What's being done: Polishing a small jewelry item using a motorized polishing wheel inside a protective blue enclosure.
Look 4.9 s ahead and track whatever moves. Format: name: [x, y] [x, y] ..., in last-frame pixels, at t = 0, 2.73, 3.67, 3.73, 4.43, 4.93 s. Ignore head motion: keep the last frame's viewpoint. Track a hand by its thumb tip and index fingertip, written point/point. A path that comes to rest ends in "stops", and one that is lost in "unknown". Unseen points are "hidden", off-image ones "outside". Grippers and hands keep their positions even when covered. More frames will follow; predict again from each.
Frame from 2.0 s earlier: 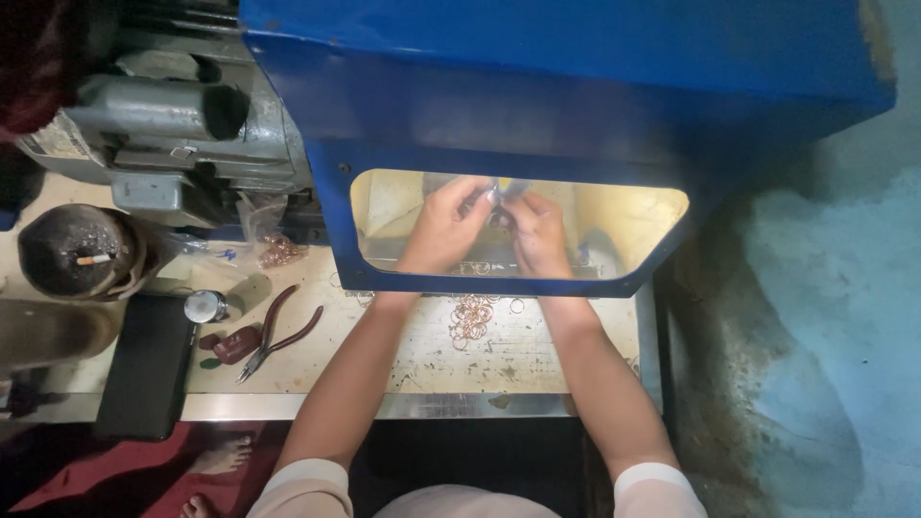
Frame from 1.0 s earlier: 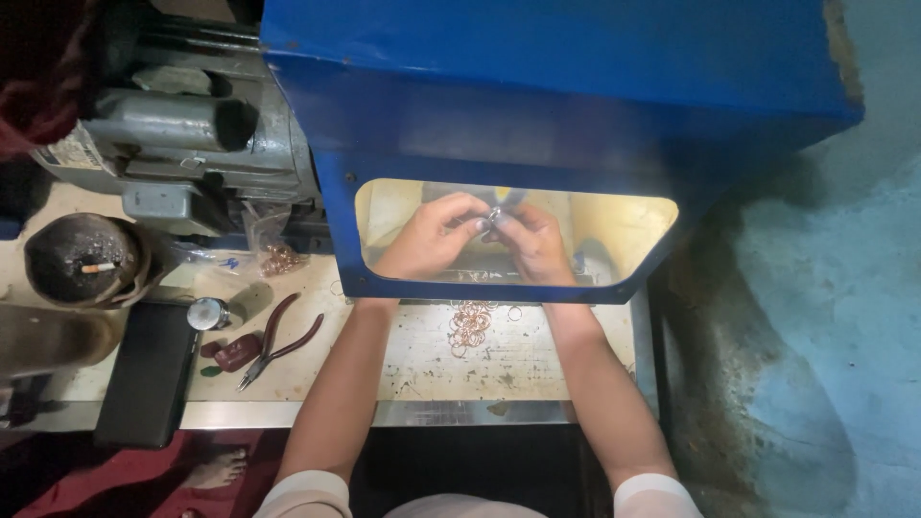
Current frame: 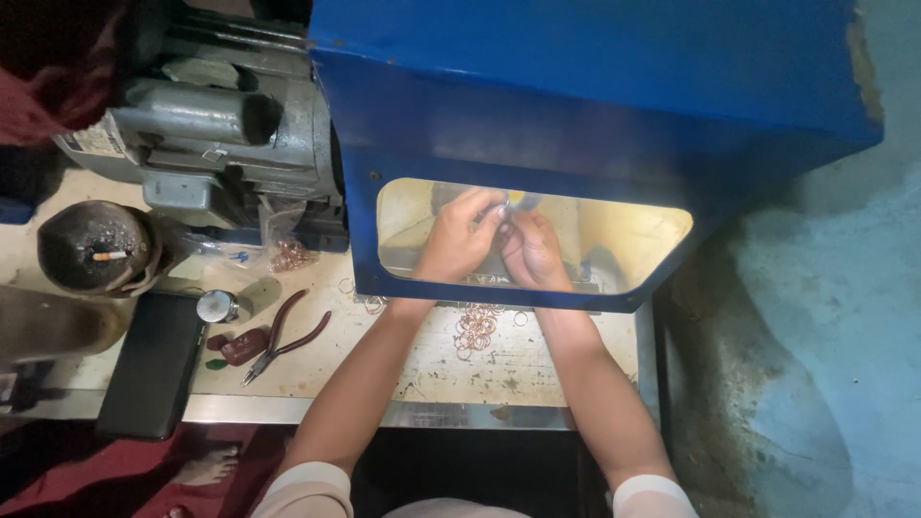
small metal ring: [507, 207] hidden hidden hidden [432, 258] [480, 201]
right hand: [507, 208]/[502, 207] [508, 212]/[504, 208] [509, 213]/[508, 213] [508, 214]/[509, 214] [489, 222]/[493, 219] [493, 221]/[492, 217]

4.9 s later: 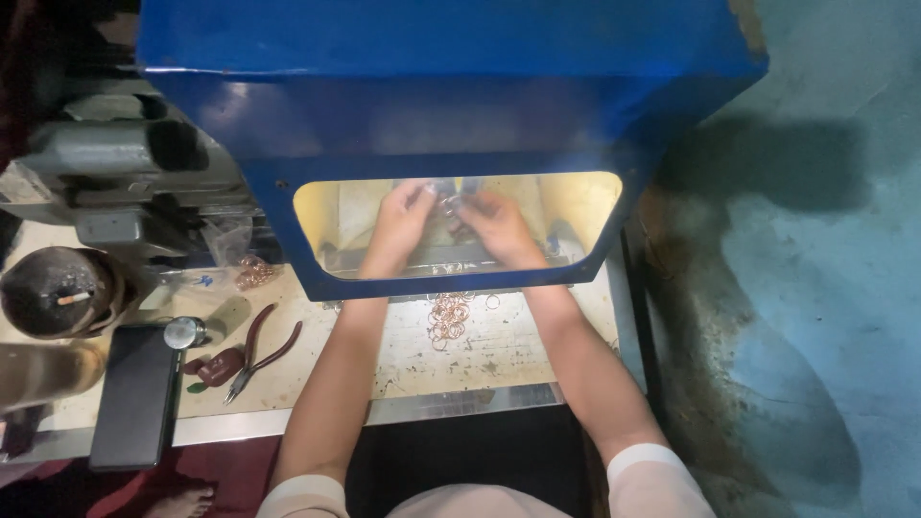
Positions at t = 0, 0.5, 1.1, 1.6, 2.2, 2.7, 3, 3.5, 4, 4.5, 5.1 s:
small metal ring: [435, 190] [399, 185] [405, 187] [409, 189] [415, 196] [443, 206] [451, 198] [452, 201] [451, 199] [451, 214] [449, 197]
left hand: [429, 183]/[435, 177] [400, 194]/[392, 178] [403, 185]/[391, 168] [411, 188]/[394, 179] [415, 196]/[412, 182] [435, 212]/[443, 198] [446, 203]/[452, 191] [445, 200]/[451, 189] [446, 199]/[452, 191] [440, 218]/[455, 210] [447, 203]/[457, 196]
right hand: [447, 209]/[446, 205] [461, 197]/[477, 184] [424, 193]/[435, 167] [450, 215]/[488, 173] [446, 208]/[465, 187] [441, 208]/[444, 207] [455, 200]/[455, 198] [456, 199]/[454, 193] [456, 200]/[452, 193] [453, 211]/[451, 208] [456, 202]/[455, 201]

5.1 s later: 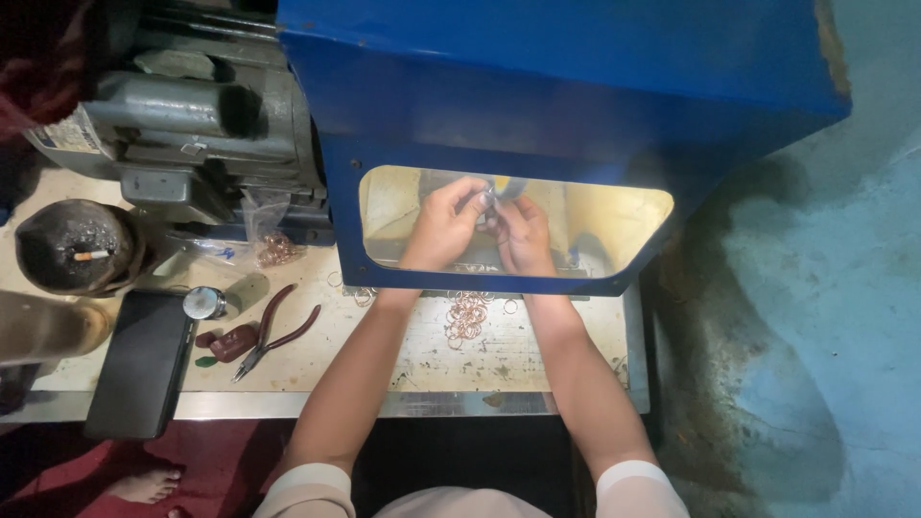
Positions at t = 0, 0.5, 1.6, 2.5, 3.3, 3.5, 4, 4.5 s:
small metal ring: [489, 193] [491, 193] [499, 217] [491, 197] [494, 196] [496, 196] [495, 193] hidden
left hand: [491, 198]/[501, 193] [488, 195]/[499, 190] [491, 222]/[505, 214] [490, 200]/[498, 195] [489, 192]/[496, 187] [489, 195]/[494, 188] [488, 190]/[494, 185] [426, 349]/[429, 356]
right hand: [493, 199]/[491, 198] [491, 196]/[490, 193] [496, 218]/[495, 218] [494, 205]/[496, 206] [496, 197]/[497, 202] [498, 198]/[499, 202] [495, 191]/[491, 195] [493, 196]/[484, 193]

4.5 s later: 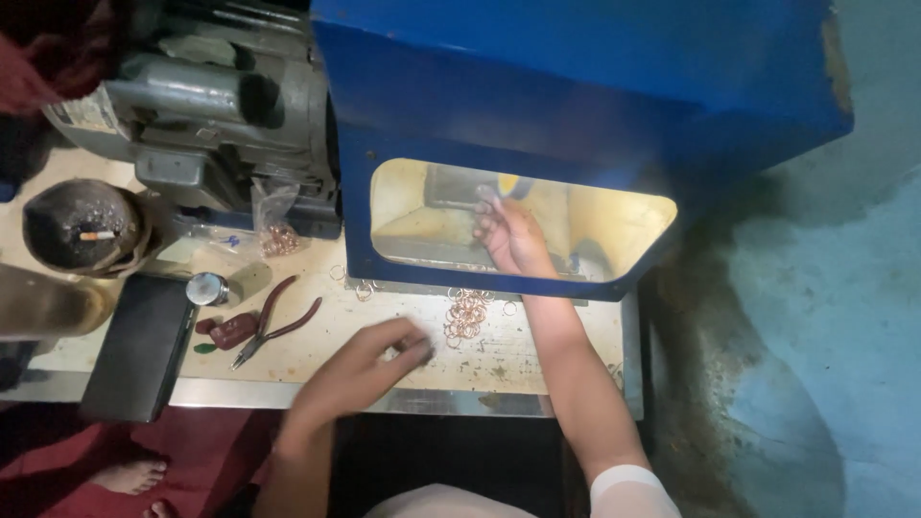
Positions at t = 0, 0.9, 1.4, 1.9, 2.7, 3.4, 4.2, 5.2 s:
left hand: [422, 347]/[424, 355] [9, 410]/outside [11, 419]/[3, 442] [428, 340]/[435, 337] [500, 287]/[501, 286] [474, 198]/[475, 188] [491, 195]/[491, 185] [495, 205]/[493, 197]
right hand: [494, 200]/[485, 197] [503, 199]/[484, 192] [501, 199]/[481, 191] [494, 199]/[484, 194] [503, 196]/[500, 198] [466, 215]/[480, 209] [498, 202]/[502, 208] [502, 204]/[507, 203]

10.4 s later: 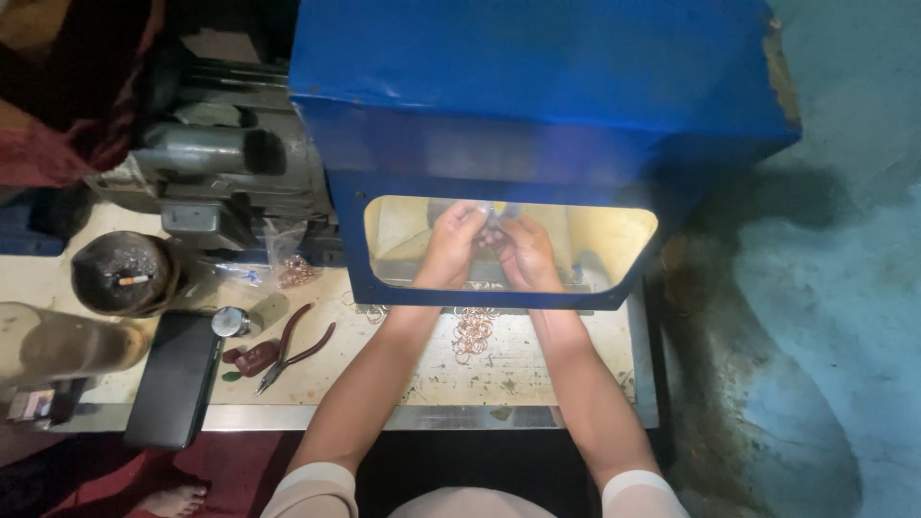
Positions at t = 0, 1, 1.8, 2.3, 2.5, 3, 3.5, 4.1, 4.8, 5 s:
left hand: [487, 208]/[490, 208] [489, 227]/[478, 208] [491, 227]/[490, 210] [494, 213]/[494, 204] [487, 212]/[488, 204] [501, 223]/[498, 213] [489, 214]/[492, 211] [488, 208]/[491, 205] [490, 214]/[492, 213] [494, 213]/[497, 212]

